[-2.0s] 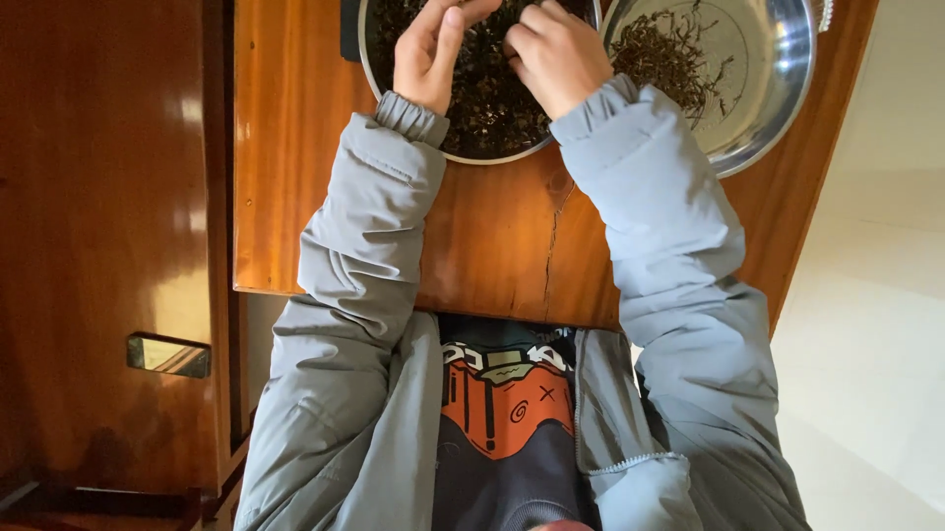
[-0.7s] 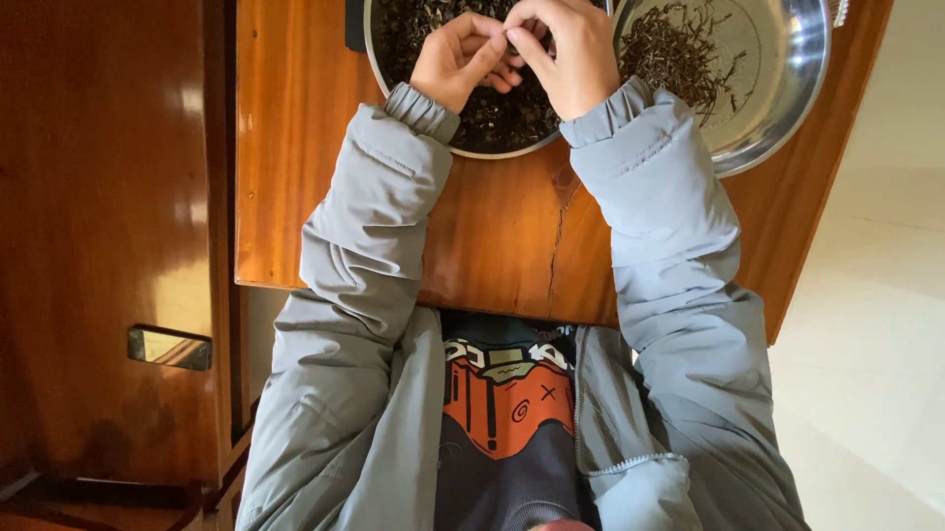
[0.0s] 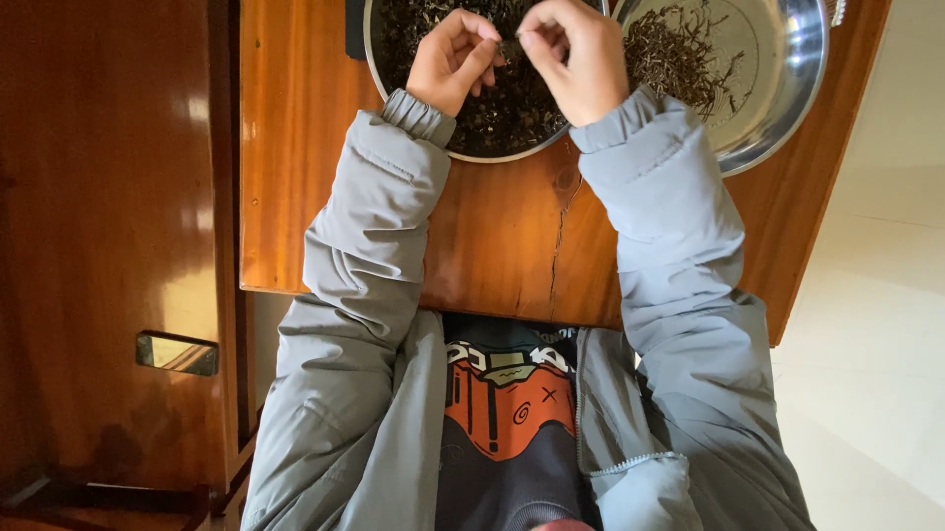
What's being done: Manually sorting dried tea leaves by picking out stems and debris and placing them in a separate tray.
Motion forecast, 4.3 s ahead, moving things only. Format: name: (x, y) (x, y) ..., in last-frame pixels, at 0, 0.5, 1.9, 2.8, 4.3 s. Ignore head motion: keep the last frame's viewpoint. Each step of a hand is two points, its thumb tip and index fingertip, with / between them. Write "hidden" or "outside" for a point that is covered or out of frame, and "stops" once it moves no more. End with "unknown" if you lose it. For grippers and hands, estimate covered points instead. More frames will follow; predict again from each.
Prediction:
small dried tea stem: (515, 37) (690, 62) hidden hidden hidden
left hand: (491, 40)/(495, 38) (480, 29)/(485, 28) stops
right hand: (525, 28)/(524, 29) (695, 53)/(704, 65) (520, 51)/(525, 57) (522, 47)/(537, 48) (552, 65)/(562, 60)

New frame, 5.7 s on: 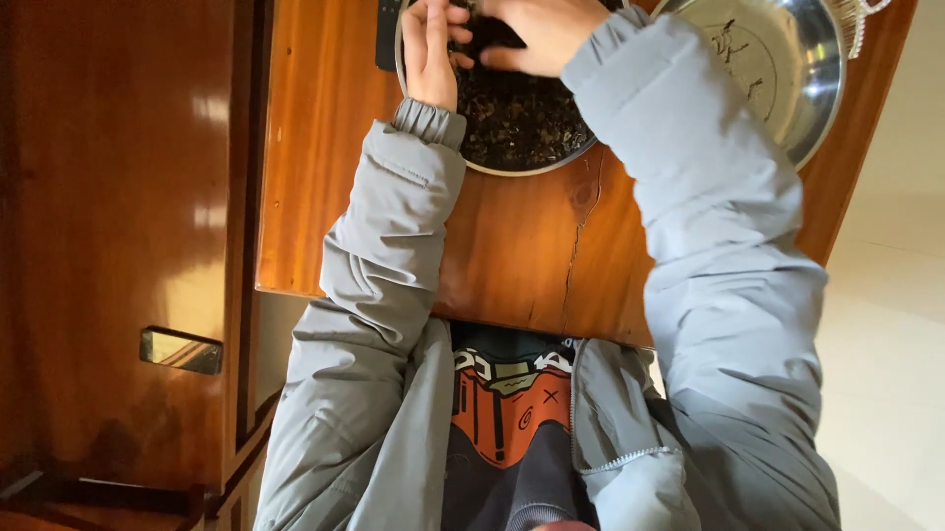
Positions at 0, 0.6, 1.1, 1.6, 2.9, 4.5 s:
left hand: (431, 9)/(445, 6) (428, 1)/(449, 4) (438, 8)/(457, 3) (444, 8)/(465, 13) (469, 18)/(476, 19) (474, 34)/(469, 28)
right hand: (487, 74)/(479, 17) (480, 121)/(472, 41) unknown

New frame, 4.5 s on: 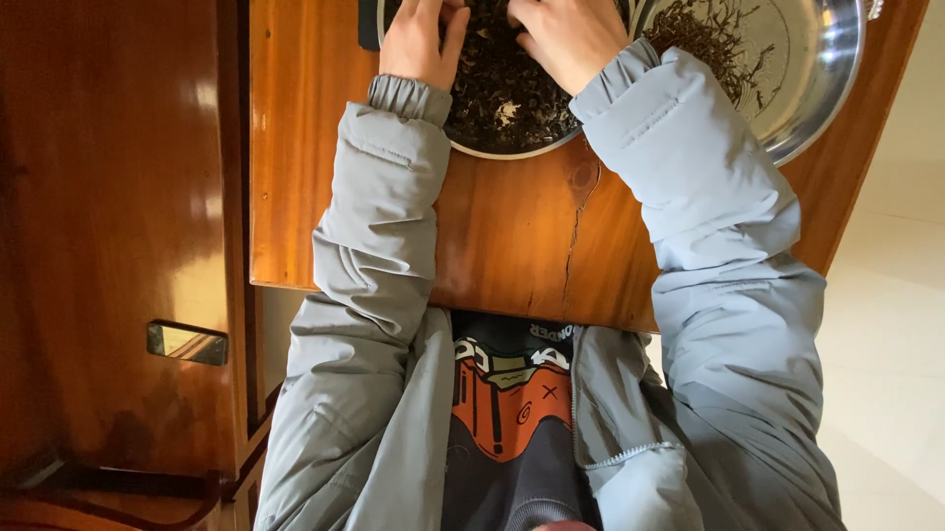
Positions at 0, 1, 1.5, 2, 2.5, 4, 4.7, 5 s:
small dried tea leaf piece: hidden (526, 31) (556, 44) (557, 51) (603, 46) hidden hidden hidden
left hand: (463, 8)/(457, 1) (483, 79)/(471, 65) (485, 35)/(478, 35) (490, 28)/(491, 23) (479, 55)/(483, 51) (471, 55)/(467, 54) (574, 93)/(566, 98) (620, 128)/(613, 122)
right hand: (523, 34)/(526, 23) (535, 20)/(544, 27) (559, 39)/(566, 41) (564, 52)/(560, 44) (618, 38)/(617, 41) (656, 118)/(648, 118) (648, 128)/(651, 125) (634, 127)/(644, 131)

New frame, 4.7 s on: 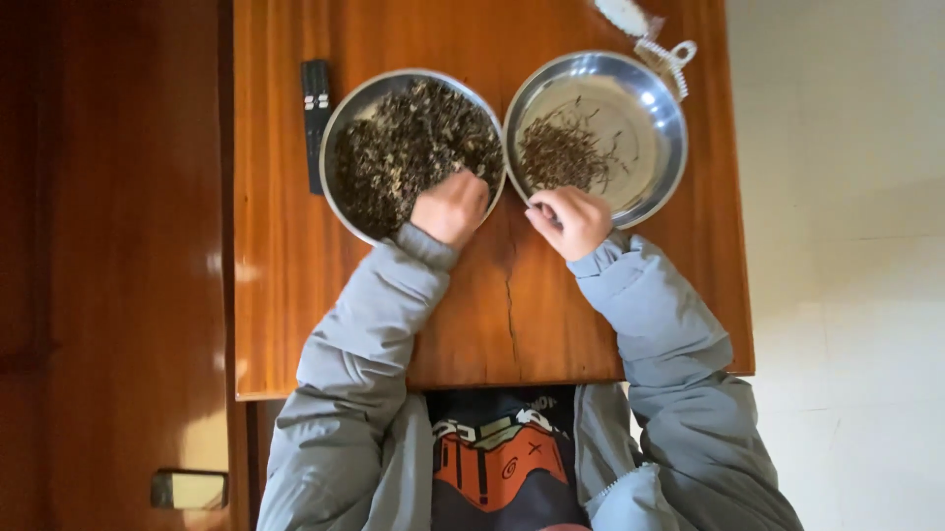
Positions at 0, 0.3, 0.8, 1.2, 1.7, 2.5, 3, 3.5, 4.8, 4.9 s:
left hand: (483, 190)/(479, 194) (523, 207)/(516, 204) (499, 199)/(487, 206) (409, 157)/(406, 161) (411, 171)/(402, 171) (409, 159)/(400, 168) (414, 184)/(408, 184) (390, 170)/(397, 162) (416, 167)/(403, 169) (419, 166)/(408, 167)
right hand: (532, 202)/(535, 200) (528, 204)/(537, 205) (550, 190)/(549, 196) (571, 172)/(572, 182) (567, 174)/(565, 179) stops

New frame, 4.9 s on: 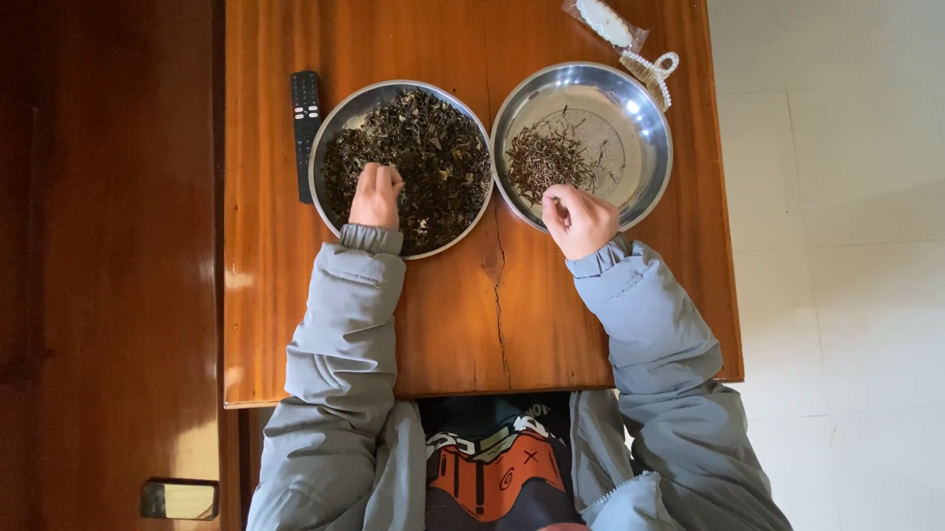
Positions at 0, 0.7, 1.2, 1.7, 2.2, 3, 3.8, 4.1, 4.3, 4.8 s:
thin brown tea stem: hidden (509, 220) (513, 231) (520, 215) (557, 182) hidden hidden hidden hidden hidden
left hand: (407, 182)/(396, 183) (505, 237)/(511, 231) (509, 245)/(516, 242) (508, 238)/(509, 235) (431, 196)/(415, 175) (418, 183)/(416, 182) (419, 197)/(407, 183) (412, 189)/(413, 163) (423, 194)/(409, 161) (418, 187)/(408, 175)
right hand: (547, 195)/(548, 199) (513, 223)/(511, 216) (511, 229)/(512, 231) (524, 210)/(523, 209) (562, 179)/(563, 181) (556, 182)/(556, 188) stops

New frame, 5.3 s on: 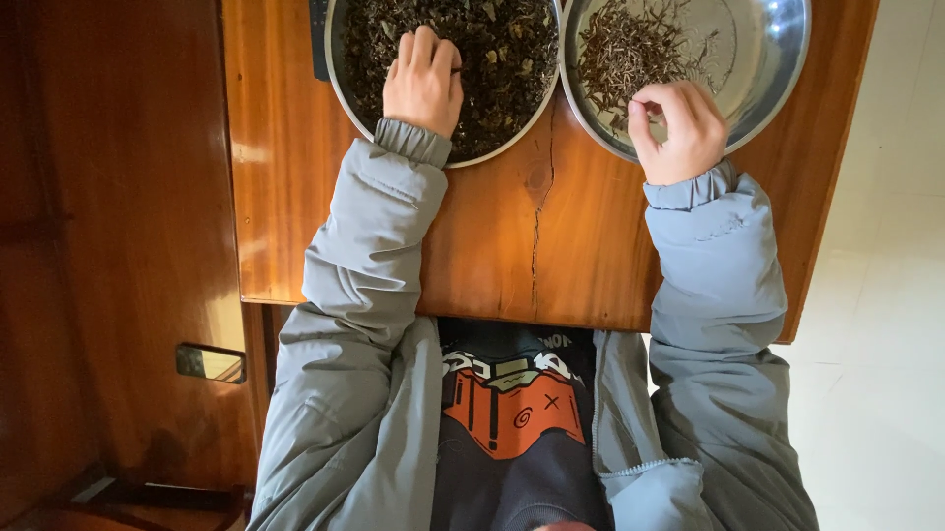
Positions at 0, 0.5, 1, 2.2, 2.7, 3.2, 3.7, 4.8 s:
left hand: (449, 70)/(448, 62) (469, 79)/(456, 61) (448, 66)/(452, 63) (456, 69)/(456, 70) (483, 76)/(484, 84) (611, 103)/(629, 93) (639, 107)/(624, 108) (478, 97)/(496, 57)
right hand: (643, 94)/(640, 103) (640, 97)/(638, 104) (641, 96)/(640, 104) (636, 102)/(636, 108) (632, 105)/(634, 109) (644, 100)/(643, 94) (653, 96)/(661, 105) (652, 87)/(653, 103)

